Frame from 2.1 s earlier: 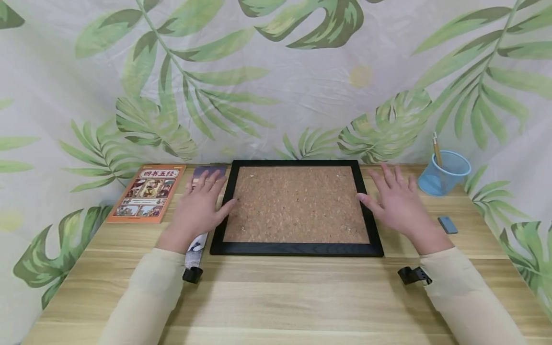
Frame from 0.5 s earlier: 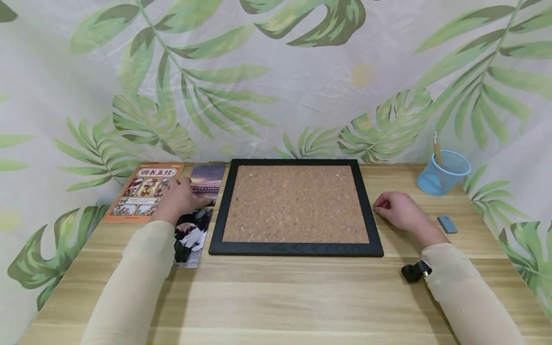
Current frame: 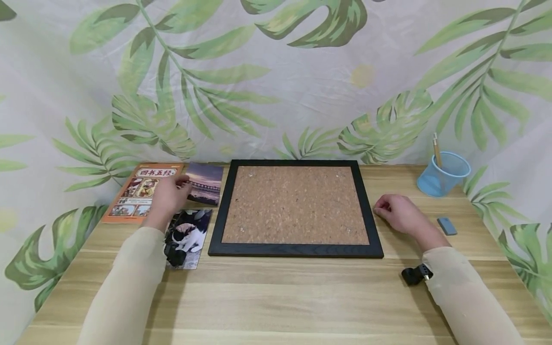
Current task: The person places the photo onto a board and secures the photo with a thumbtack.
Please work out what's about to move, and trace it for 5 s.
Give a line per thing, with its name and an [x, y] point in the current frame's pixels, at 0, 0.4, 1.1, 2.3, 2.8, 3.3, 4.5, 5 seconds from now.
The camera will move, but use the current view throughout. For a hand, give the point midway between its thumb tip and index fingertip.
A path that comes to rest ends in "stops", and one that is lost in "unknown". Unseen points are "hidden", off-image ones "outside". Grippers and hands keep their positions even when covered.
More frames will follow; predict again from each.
sunset bridge photo: [204, 184] [204, 175] [261, 196] [267, 200] stops
small thumbtack: [375, 211] [375, 211] [359, 200] [282, 183] [271, 179] stops
left hand: [183, 180] [182, 174] [239, 191] [246, 198] stops
right hand: [363, 209] [363, 207] [349, 197] [272, 183] [261, 179] [258, 178] [260, 177] [264, 177]

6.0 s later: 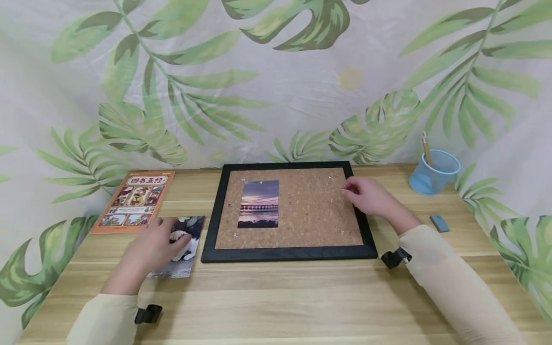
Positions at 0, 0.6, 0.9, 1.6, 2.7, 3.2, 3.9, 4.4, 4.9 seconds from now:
black and white cat photo: [180, 246] [180, 246] [179, 245] [177, 244] [225, 224] [258, 211] [302, 203] [313, 203] [315, 203]
small thumbtack: [371, 205] [371, 205] [372, 204] [367, 205] [368, 201] [357, 196] [337, 188] [322, 184] [312, 182]
left hand: [175, 227] [165, 233] [162, 234] [159, 228] [200, 214] [233, 206] [278, 197] [290, 196] [291, 197]
right hand: [330, 192] [363, 201] [361, 203] [357, 204] [356, 201] [346, 194] [325, 187] [311, 184] [303, 181]

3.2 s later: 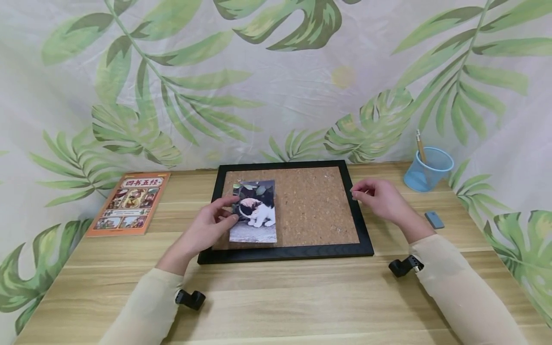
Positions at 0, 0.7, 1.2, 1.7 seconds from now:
black and white cat photo: [254, 211] [297, 202] [309, 202] [310, 202]
small thumbtack: [353, 195] [333, 187] [317, 183] [308, 181]
left hand: [229, 206] [274, 197] [286, 196] [287, 197]
right hand: [342, 192] [320, 186] [307, 183] [298, 180]

